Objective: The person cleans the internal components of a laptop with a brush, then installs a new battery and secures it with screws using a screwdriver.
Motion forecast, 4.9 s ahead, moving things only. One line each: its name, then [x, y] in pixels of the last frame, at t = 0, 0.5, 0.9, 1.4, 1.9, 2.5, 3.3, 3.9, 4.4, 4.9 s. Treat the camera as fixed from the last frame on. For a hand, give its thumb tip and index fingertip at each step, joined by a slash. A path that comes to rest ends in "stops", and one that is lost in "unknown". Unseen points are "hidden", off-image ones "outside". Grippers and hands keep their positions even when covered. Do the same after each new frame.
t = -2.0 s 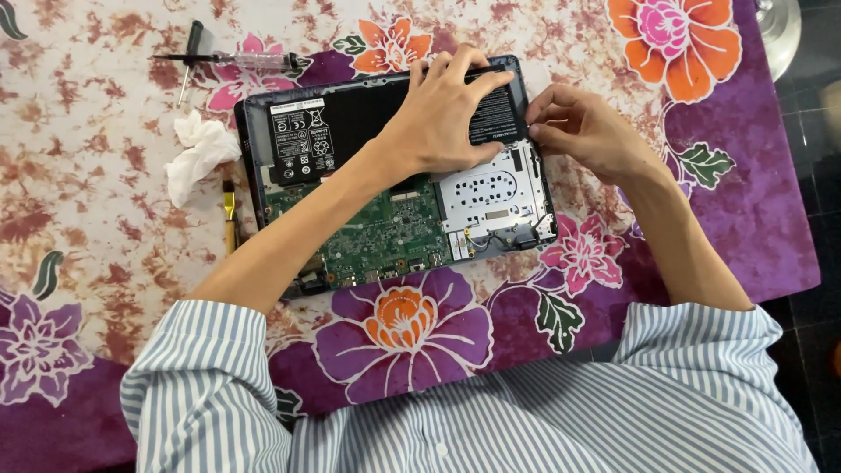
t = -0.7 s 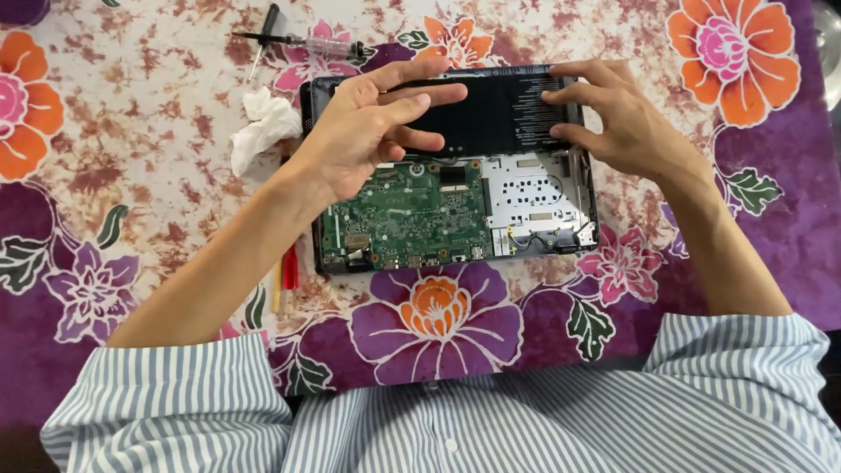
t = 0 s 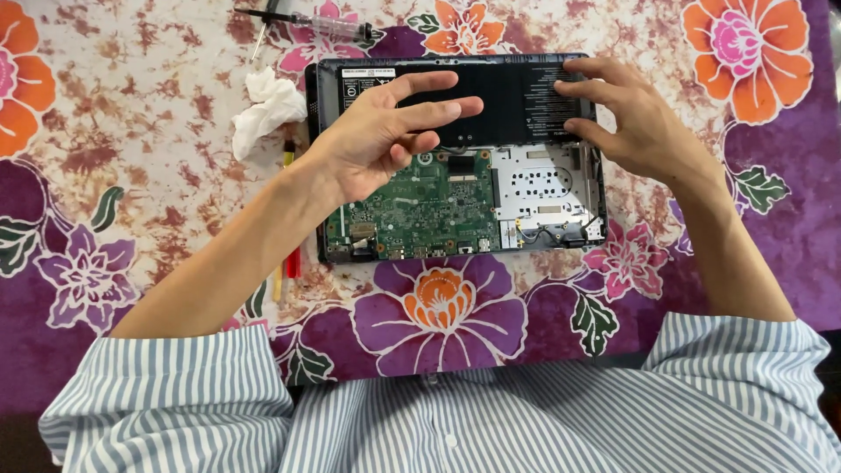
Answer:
red-handled screwdriver: [292, 252] [292, 252] [292, 252] [292, 252] [292, 252] hidden hidden [373, 90] [353, 101] [339, 115]
left hand: [453, 110]/[456, 82] [450, 112]/[450, 83] [455, 116]/[444, 86] [402, 77]/[400, 71] [368, 105]/[351, 82] [313, 105]/[309, 106] [291, 166]/[301, 158] [323, 142]/[330, 118] [338, 133]/[335, 116] [336, 135]/[331, 129]
right hand: [569, 126]/[556, 87] [569, 125]/[555, 87] [567, 127]/[554, 85] [583, 120]/[556, 90] [552, 134]/[528, 90] [281, 274]/[289, 270] [289, 294]/[272, 298] [385, 59]/[392, 68] [358, 84]/[375, 80] [340, 105]/[361, 95]

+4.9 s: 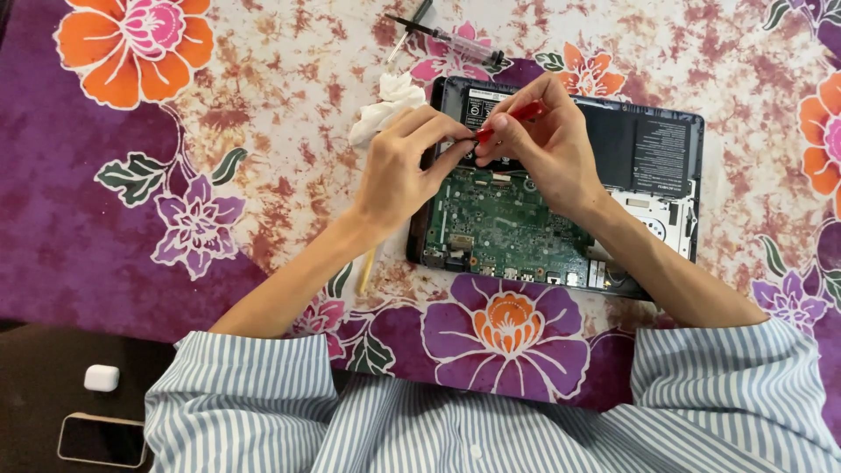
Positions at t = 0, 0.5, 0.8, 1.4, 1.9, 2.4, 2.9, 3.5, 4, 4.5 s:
red-handled screwdriver: [497, 127] [496, 136] [495, 140] [524, 115] [523, 109] [527, 105] [520, 112] [524, 117] [488, 125] [482, 125]
left hand: [470, 144]/[468, 137] [469, 146]/[466, 141] [466, 140]/[464, 142] [455, 134]/[454, 119] [448, 127]/[449, 114] [447, 135]/[450, 117] [444, 132]/[448, 117] [432, 143]/[457, 128] [442, 144]/[459, 138] [441, 147]/[460, 138]
right hand: [496, 119]/[513, 114] [501, 121]/[526, 121] [497, 131]/[522, 126] [533, 110]/[541, 96] [537, 106]/[542, 91] [544, 99]/[548, 87] [535, 115]/[548, 104] [533, 108]/[533, 98] [484, 129]/[483, 119] [479, 130]/[480, 119]

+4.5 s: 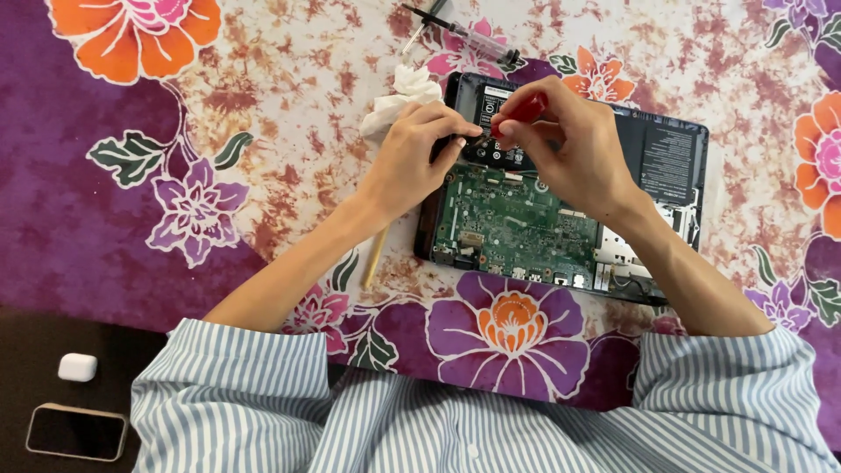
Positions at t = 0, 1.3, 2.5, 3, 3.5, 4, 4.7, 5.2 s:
red-handled screwdriver: [507, 121] [501, 115] [513, 104] [511, 94] [506, 107] [509, 109] [513, 110] [504, 119]
left hand: [458, 141]/[478, 133] [486, 146]/[489, 129] [510, 126]/[485, 114] [506, 121]/[511, 98] [514, 143]/[500, 102] [512, 153]/[513, 59] [517, 139]/[520, 43] [496, 125]/[531, 51]
right hand: [504, 126]/[506, 115] [508, 108]/[513, 100] [473, 93]/[535, 126] [486, 99]/[503, 60] [476, 124]/[520, 105] [489, 112]/[521, 111] [495, 112]/[524, 113] [487, 119]/[508, 100]

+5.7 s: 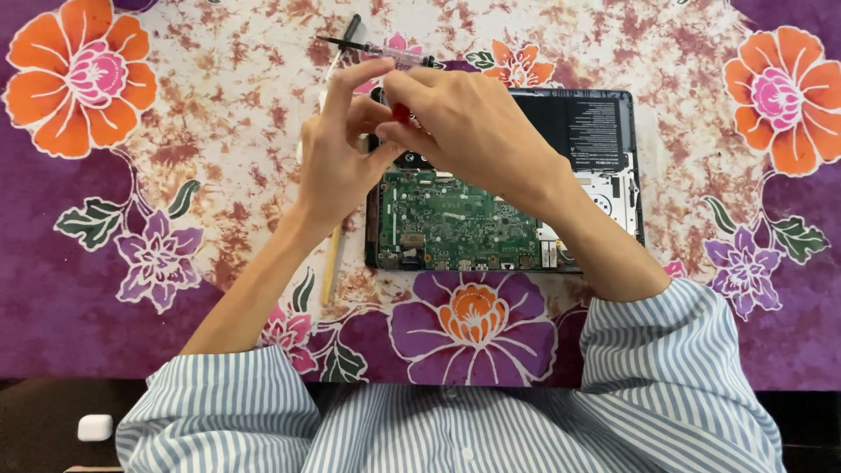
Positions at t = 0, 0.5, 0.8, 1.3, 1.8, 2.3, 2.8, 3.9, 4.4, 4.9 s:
left hand: [406, 127]/[386, 71] [410, 131]/[385, 66] [411, 134]/[382, 79] [401, 136]/[378, 84] [406, 138]/[363, 63] [400, 137]/[367, 74] [416, 153]/[375, 87] [399, 138]/[381, 95] [409, 146]/[388, 99] [400, 142]/[380, 102]
right hand: [383, 124]/[408, 108] [392, 135]/[382, 117] [387, 136]/[416, 124] [388, 135]/[371, 95] [395, 125]/[397, 124] [395, 123]/[400, 117] [384, 130]/[406, 120] [395, 129]/[396, 113] [386, 140]/[370, 103] [381, 140]/[386, 106]

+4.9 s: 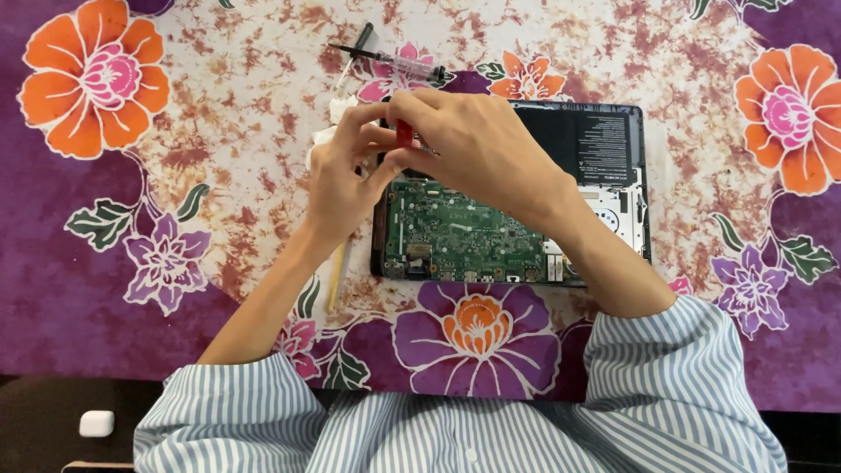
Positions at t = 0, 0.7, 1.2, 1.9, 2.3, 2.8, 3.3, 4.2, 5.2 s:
left hand: [410, 155]/[392, 115] [416, 158]/[409, 147] [409, 152]/[405, 143] [417, 157]/[413, 142] [421, 161]/[410, 152] [412, 153]/[400, 152] [410, 155]/[403, 156] [412, 156]/[413, 139] [415, 157]/[406, 148]
right hand: [391, 153]/[397, 119] [386, 147]/[421, 134] [385, 156]/[405, 125] [400, 145]/[417, 132] [391, 163]/[404, 142] [386, 151]/[408, 136] [386, 159]/[391, 136] [396, 147]/[405, 131] [388, 163]/[404, 137]

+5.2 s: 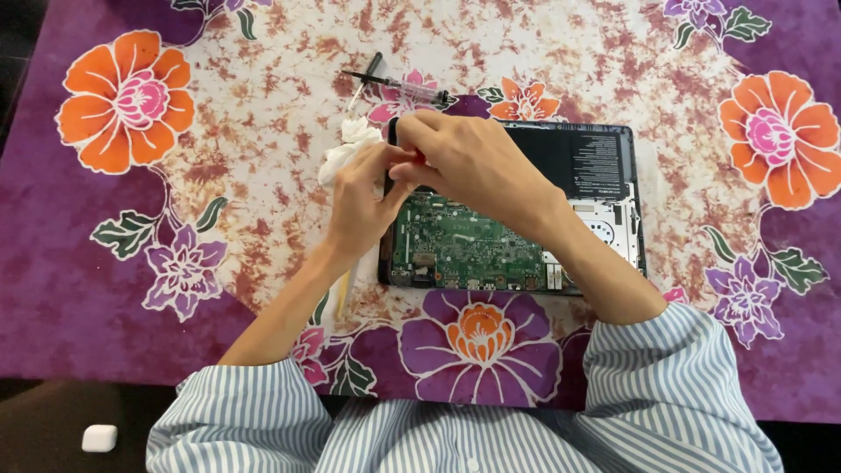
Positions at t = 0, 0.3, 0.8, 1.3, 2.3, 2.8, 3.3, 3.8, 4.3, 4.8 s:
left hand: [422, 169]/[414, 161] [414, 165]/[411, 164] [422, 170]/[420, 172] [418, 168]/[412, 162] [413, 162]/[420, 165] [420, 168]/[413, 150] [410, 166]/[412, 157] [416, 167]/[415, 146] [405, 165]/[413, 148] [413, 165]/[411, 158]
right hand: [397, 174]/[412, 150] [406, 165]/[411, 155] [399, 163]/[429, 154] [394, 163]/[420, 153] [403, 158]/[425, 149] [401, 170]/[420, 156] [399, 167]/[401, 142] [407, 156]/[429, 148] [411, 149]/[399, 150] [396, 159]/[416, 151]

